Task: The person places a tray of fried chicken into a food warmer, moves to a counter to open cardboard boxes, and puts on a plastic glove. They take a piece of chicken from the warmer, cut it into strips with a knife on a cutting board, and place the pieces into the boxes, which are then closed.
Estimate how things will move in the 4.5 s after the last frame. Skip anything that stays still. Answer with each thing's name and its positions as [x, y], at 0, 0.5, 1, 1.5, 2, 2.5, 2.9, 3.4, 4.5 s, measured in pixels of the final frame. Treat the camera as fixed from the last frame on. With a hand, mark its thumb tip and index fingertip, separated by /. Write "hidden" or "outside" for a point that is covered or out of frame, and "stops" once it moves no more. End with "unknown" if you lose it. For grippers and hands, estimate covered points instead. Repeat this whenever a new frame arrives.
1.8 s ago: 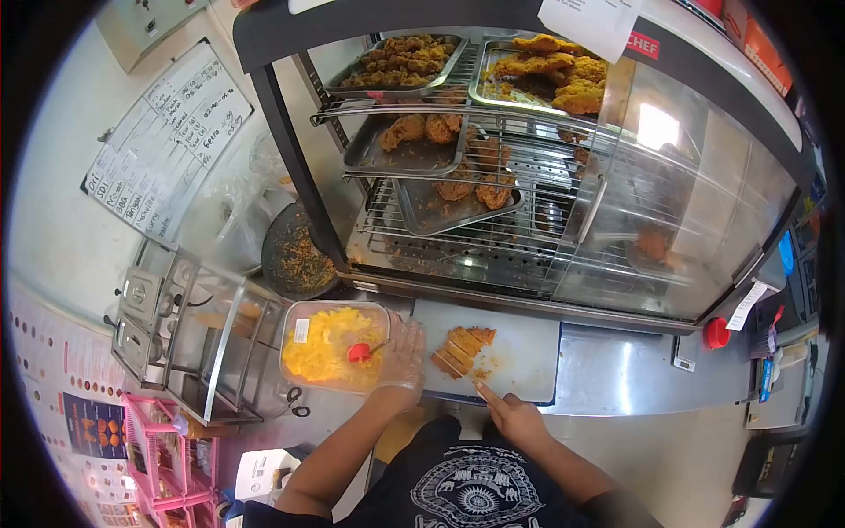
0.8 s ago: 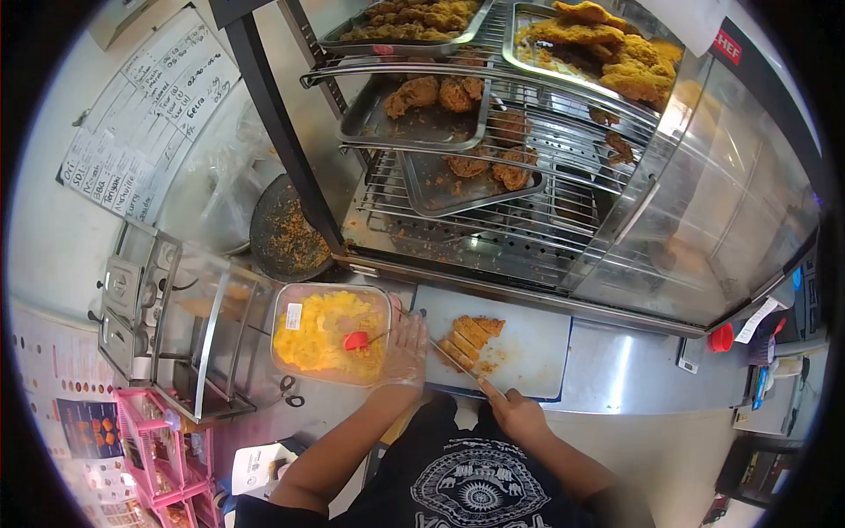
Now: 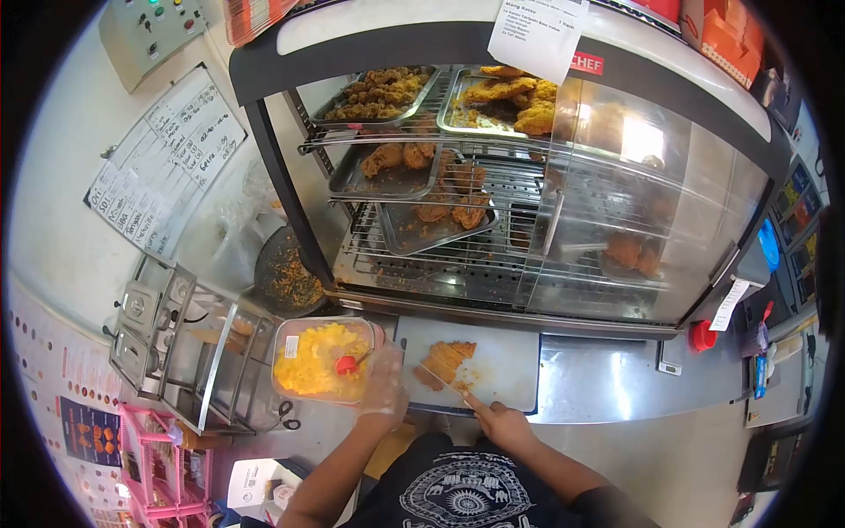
kitchen knife with white handle: [454, 389] [512, 393] [504, 373] [500, 393] [489, 389] [371, 467] [305, 492] [384, 467] [511, 362]
breaded fried chicken cutlet: [445, 363] [445, 363] [439, 362] [439, 365] [436, 362] [307, 454] [281, 478] stops
left hand: [400, 386]/[398, 353] [423, 401]/[403, 385] [431, 380]/[418, 370] [457, 386]/[423, 362] [446, 376]/[425, 349] [315, 459]/[282, 452] [268, 485]/[259, 481] [253, 496]/[258, 493] [469, 343]/[436, 330]
right hand: [479, 419]/[468, 394] [564, 422]/[557, 403] [550, 378]/[537, 370] [537, 394]/[523, 386] [531, 393]/[515, 386] [408, 464]/[389, 456] [342, 500]/[320, 485] [438, 491]/[426, 473] [554, 376]/[542, 364]

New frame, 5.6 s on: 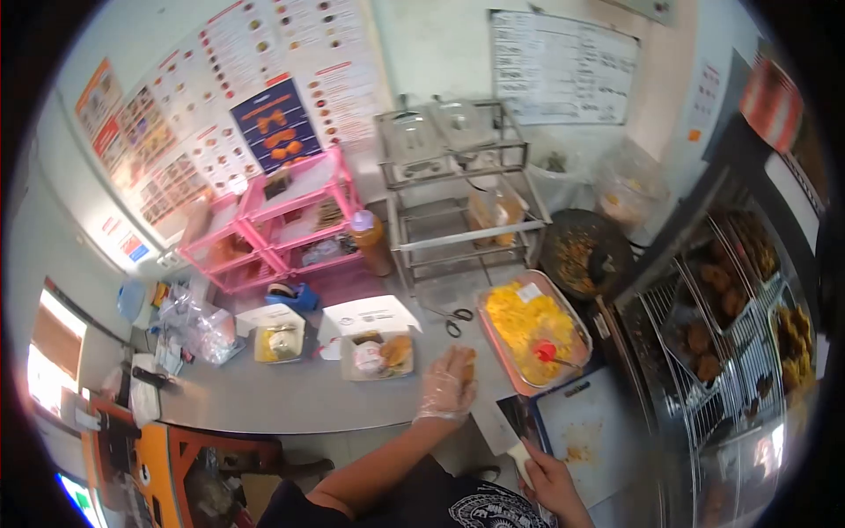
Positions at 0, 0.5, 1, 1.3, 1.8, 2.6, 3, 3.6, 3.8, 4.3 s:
kitchen knife with white handle: [502, 433] [443, 388] [576, 484] [598, 504] [620, 500] [611, 501] [609, 500] [599, 476] [594, 482] [590, 471]
breaded fried chicken cutlet: hidden hidden hidden hidden hidden [681, 357] [578, 425] stops
left hand: [470, 386]/[465, 350] [351, 338]/[352, 332] [506, 343]/[502, 340] [733, 368]/[742, 350] [792, 401]/[794, 356] [702, 356]/[690, 347] [582, 421]/[577, 412] [591, 419]/[617, 415] [588, 418]/[611, 418] [587, 427]/[609, 413]
right hand: [527, 466]/[523, 442] [471, 446]/[478, 417] outside/[569, 514] outside outside outside outside [575, 522]/[594, 506] [572, 523]/[592, 504] [564, 523]/[587, 492]

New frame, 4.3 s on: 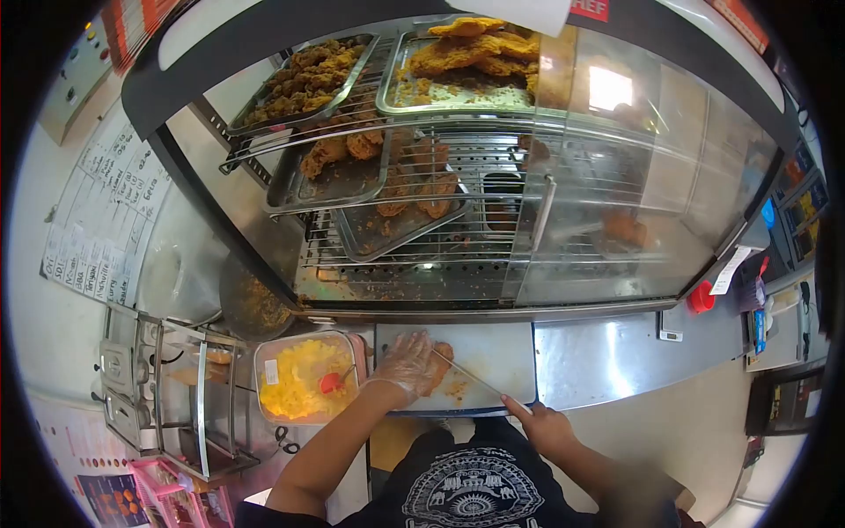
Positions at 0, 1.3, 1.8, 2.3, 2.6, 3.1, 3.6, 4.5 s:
kitchen knife with white handle: [482, 384] [467, 388] [457, 380] [461, 386] [463, 382] [460, 377] [451, 381] [440, 377]
left hand: [427, 376]/[427, 339] [417, 374]/[418, 344] [398, 370]/[401, 333] [403, 381]/[408, 347] [407, 382]/[415, 349] [396, 368]/[400, 338] [392, 387]/[397, 350] [377, 372]/[379, 342]
right hand: [532, 425]/[505, 397] [506, 431]/[487, 402] [497, 416]/[475, 389] [500, 426]/[481, 400] [503, 421]/[483, 395] [492, 407]/[471, 381] [494, 416]/[473, 392] [481, 402]/[450, 379]

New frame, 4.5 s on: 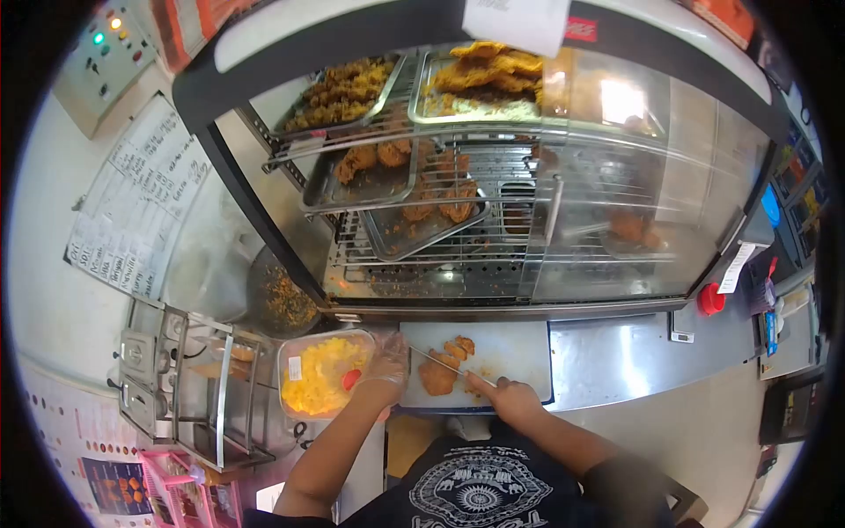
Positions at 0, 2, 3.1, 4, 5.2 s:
kitchen knife with white handle: [459, 372] hidden [484, 398] [466, 383] [466, 379]
left hand: [399, 369]/[402, 341] outside [402, 467]/[384, 453] [409, 388]/[412, 355] [406, 388]/[408, 358]
right hand: [499, 397]/[470, 374] [426, 474]/[412, 471] [528, 428]/[524, 404] [509, 412]/[499, 383] [508, 399]/[498, 375]

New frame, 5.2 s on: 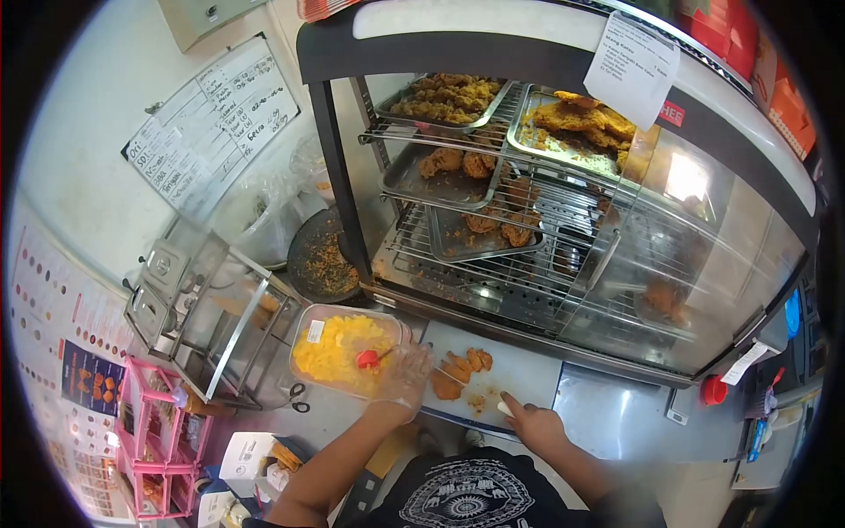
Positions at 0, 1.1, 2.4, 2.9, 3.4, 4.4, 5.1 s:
kitchen knife with white handle: [475, 391] [471, 398] [500, 410] [543, 399] [527, 401] [505, 404] [460, 422]
breaded fried chicken cutlet: [458, 372] [458, 372] [458, 372] [458, 372] [457, 368] [463, 377] [404, 394]
left hand: [418, 382]/[428, 355] [416, 388]/[422, 364] [439, 402]/[417, 374] [458, 393]/[429, 360] [461, 397]/[426, 362] [472, 398]/[441, 352] [422, 410]/[368, 378]
right hand: [507, 421]/[506, 396] [503, 423]/[503, 404] [541, 445]/[544, 421] [581, 433]/[579, 418] [571, 421]/[564, 417] [531, 416]/[523, 415] [491, 433]/[481, 429]

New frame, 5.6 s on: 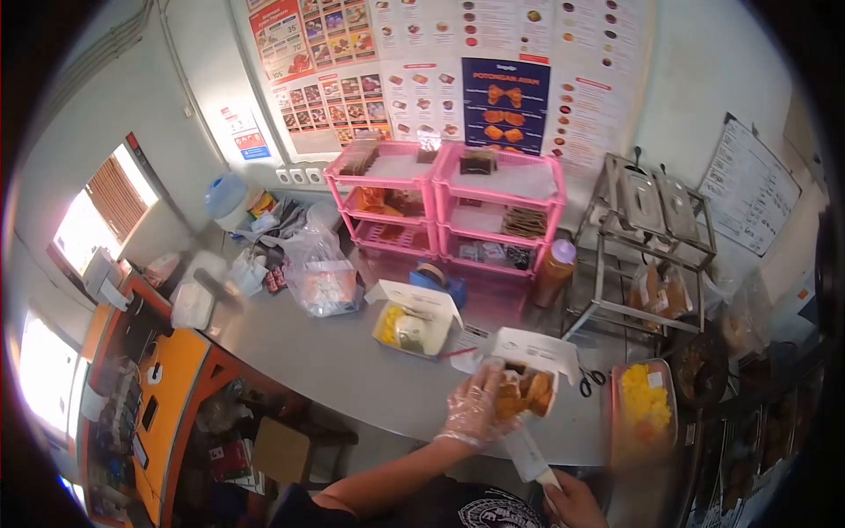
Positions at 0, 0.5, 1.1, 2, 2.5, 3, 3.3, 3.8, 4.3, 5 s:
kitchen knife with white handle: [528, 457] [448, 363] [449, 356] outside outside outside outside outside outside [500, 421]
breaded fried chicken cutlet: [508, 400] [429, 323] [432, 328] [432, 338] stops
left hand: [514, 423]/[495, 366] [436, 341]/[414, 310] [427, 356]/[431, 330] [630, 502]/[644, 495] [649, 510]/[652, 512] outside/[645, 527] [625, 527]/outside outside/[643, 514] [642, 519]/[654, 504] [467, 365]/[461, 346]
right hand: [547, 487]/[541, 473] [457, 401]/[474, 377] [460, 409]/[478, 376] outside outside outside outside outside outside [526, 467]/[527, 441]

